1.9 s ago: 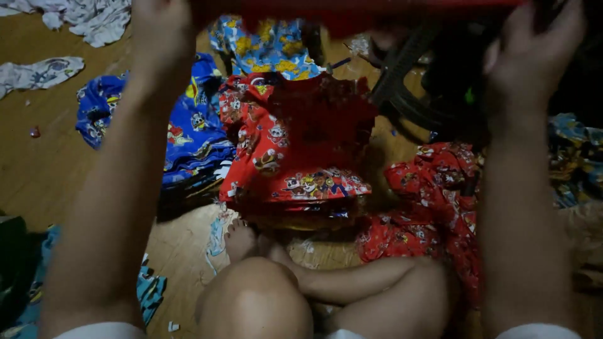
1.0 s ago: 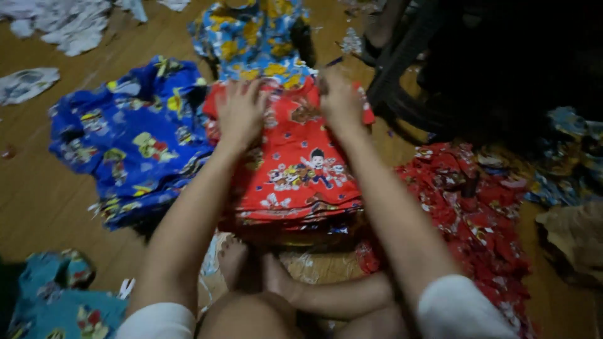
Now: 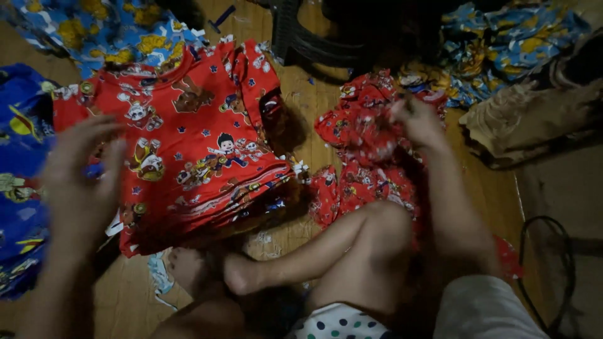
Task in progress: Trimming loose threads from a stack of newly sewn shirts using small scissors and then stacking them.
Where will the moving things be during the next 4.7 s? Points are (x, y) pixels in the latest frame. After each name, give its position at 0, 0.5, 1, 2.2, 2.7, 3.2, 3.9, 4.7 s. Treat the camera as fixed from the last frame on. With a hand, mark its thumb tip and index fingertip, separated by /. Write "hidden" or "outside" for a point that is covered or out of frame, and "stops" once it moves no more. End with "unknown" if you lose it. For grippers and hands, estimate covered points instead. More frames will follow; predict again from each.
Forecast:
red cartoon-print shirt: (369, 132) (363, 170) (367, 205) (353, 182) (330, 209) (326, 210) (302, 215) (259, 178)
small green-handled thread snips: hidden (470, 110) (467, 168) (419, 185) (394, 185) (368, 177) (378, 181) (353, 178)
left hand: (125, 145)/(120, 132) (321, 126)/(309, 129) (319, 189)/(312, 185) (320, 164)/(331, 162) (323, 187)/(325, 177) (313, 186)/(316, 186) (292, 216)/(293, 202) (194, 152)/(249, 158)
right hand: (395, 113)/(393, 113) (442, 105)/(434, 114) (443, 163)/(440, 163) (435, 151)/(426, 142) (353, 195)/(361, 156) (334, 194)/(345, 179) (373, 150)/(353, 177) (360, 187)/(360, 184)

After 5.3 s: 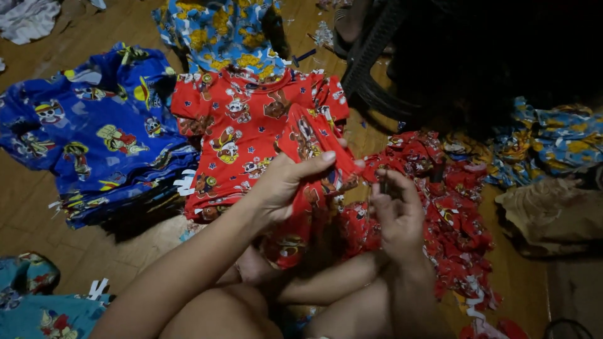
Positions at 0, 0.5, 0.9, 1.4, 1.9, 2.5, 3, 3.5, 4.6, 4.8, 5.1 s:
red cartoon-print shirt: (309, 184) (335, 185) (366, 217) (334, 201) (317, 210) (327, 194) (334, 187) (272, 141) (318, 31) (318, 37) (284, 98)
small green-handled thread snips: (386, 186) (399, 202) (423, 206) (458, 211) (376, 198) (396, 200) (443, 173) (384, 173) hidden hidden (425, 78)
left hand: (333, 157)/(333, 138) (350, 184)/(362, 171) (317, 158)/(323, 225) (314, 156)/(314, 147) (320, 148)/(334, 162) (325, 158)/(335, 178) (326, 204)/(309, 198) (236, 175)/(230, 167) (147, 77)/(159, 58) (53, 15)/outside (184, 18)/(206, 12)
right hand: (379, 193)/(379, 171) (363, 200)/(374, 178) (438, 175)/(440, 168) (430, 212)/(419, 205) (361, 210)/(363, 179) (366, 198)/(388, 176) (399, 167)/(406, 167) (370, 167)/(366, 160) (457, 79)/(492, 60) (516, 56)/(511, 60) (433, 34)/(425, 16)

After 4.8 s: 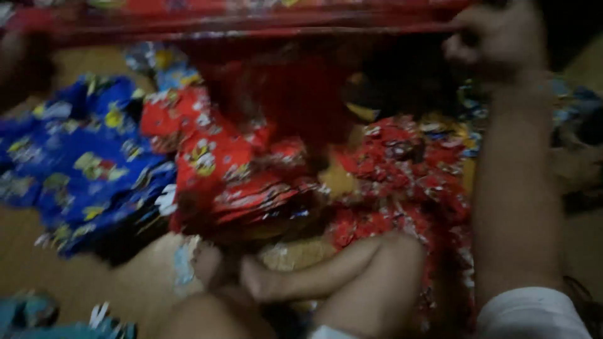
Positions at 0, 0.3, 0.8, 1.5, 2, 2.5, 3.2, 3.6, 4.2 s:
red cartoon-print shirt: (259, 33) (238, 98) (222, 113) (239, 147) (242, 136) stops
red cartoon-print shirt: hidden hidden hidden hidden hidden (470, 203) (402, 155) (367, 187) (357, 199)
small green-handled thread snips: hidden (378, 57) hidden hidden hidden hidden (437, 175) (404, 186) (421, 176)
left hand: (3, 53)/(28, 34) (124, 35)/(146, 27) (142, 175)/(150, 142) (180, 110)/(171, 105) unknown
right hand: (461, 21)/(457, 26) (377, 13)/outside (336, 148)/(332, 155) (286, 117)/(283, 92) (328, 115)/(323, 111) (508, 191)/(502, 192) (453, 144)/(438, 150) (385, 184)/(385, 179) (408, 170)/(411, 160)

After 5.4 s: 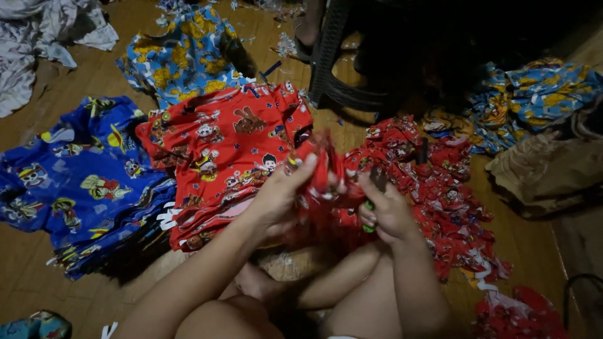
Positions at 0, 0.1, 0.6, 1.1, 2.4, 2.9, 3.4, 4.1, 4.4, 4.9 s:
red cartoon-print shirt: (325, 188) (321, 187) (334, 201) (352, 218) (312, 216) (313, 203) (306, 198) (299, 185) stops
small green-handled thread snips: (373, 198) (368, 188) (372, 198) hidden (349, 217) (372, 195) (381, 191) (358, 200) stops
left hand: (317, 156)/(328, 163) (326, 146)/(337, 155) (340, 222)/(349, 213) (280, 166)/(340, 205) (310, 165)/(320, 198) (298, 159)/(315, 163) (333, 202)/(320, 172) (322, 189)/(314, 175) (322, 190)/(311, 172) (328, 203)/(304, 195)
right hand: (367, 177)/(361, 186) (359, 180)/(357, 194) (337, 203)/(344, 194) (404, 174)/(413, 157) (348, 195)/(340, 207) (348, 195)/(351, 180) (364, 190)/(371, 158) (338, 207)/(347, 184) (337, 204)/(349, 185) (317, 219)/(334, 168)

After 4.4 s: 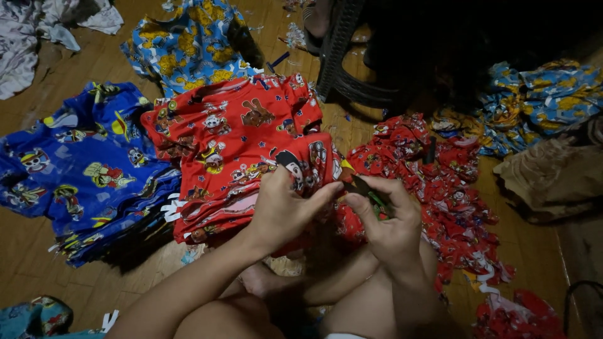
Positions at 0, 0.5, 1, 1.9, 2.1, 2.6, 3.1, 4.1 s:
red cartoon-print shirt: (313, 179) (313, 183) (256, 164) (262, 164) (263, 153) (259, 155) (284, 139) (261, 13)
small green-handled thread snips: (369, 194) (369, 198) (365, 148) (361, 177) (358, 153) (376, 134) hidden hidden
left hand: (336, 186)/(326, 167) (341, 199)/(317, 189) (220, 150)/(216, 140) (238, 202)/(226, 198) (228, 187)/(226, 175) (218, 124)/(207, 134) (198, 127)/(188, 127) (8, 15)/(6, 24)
right hand: (349, 200)/(363, 181) (328, 214)/(348, 164) (338, 157)/(347, 137) (343, 175)/(343, 164) (341, 174)/(336, 152) (358, 127)/(354, 116) (368, 109)/(376, 94) (456, 34)/(444, 17)

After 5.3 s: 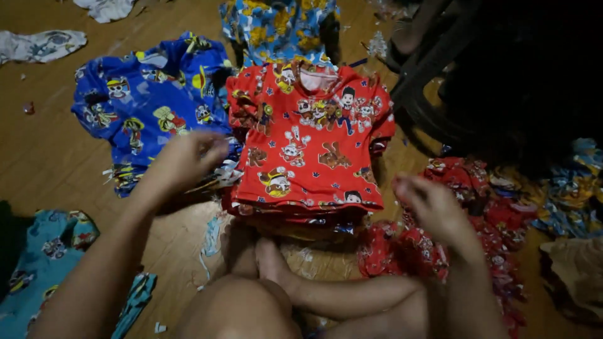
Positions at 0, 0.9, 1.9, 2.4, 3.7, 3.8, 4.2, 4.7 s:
red cartoon-print shirt: hidden (453, 194) (473, 234) (433, 281) (409, 270) (406, 262) (418, 228) (411, 217)
small green-handled thread snips: hidden hidden hidden hidden (457, 250) (445, 249) (471, 243) (448, 253)
left hand: (227, 155)/(225, 147) (207, 99)/(205, 117) (438, 206)/(436, 214) (418, 238)/(439, 225) (450, 232)/(445, 242) (433, 207)/(437, 216) (441, 247)/(444, 195) (429, 226)/(415, 203)
right hand: (397, 193)/(395, 185) (460, 195)/(469, 191) (585, 214)/(550, 203) (499, 277)/(485, 262) (440, 236)/(433, 234) (432, 234)/(422, 223) (467, 245)/(446, 237) (425, 254)/(443, 236)

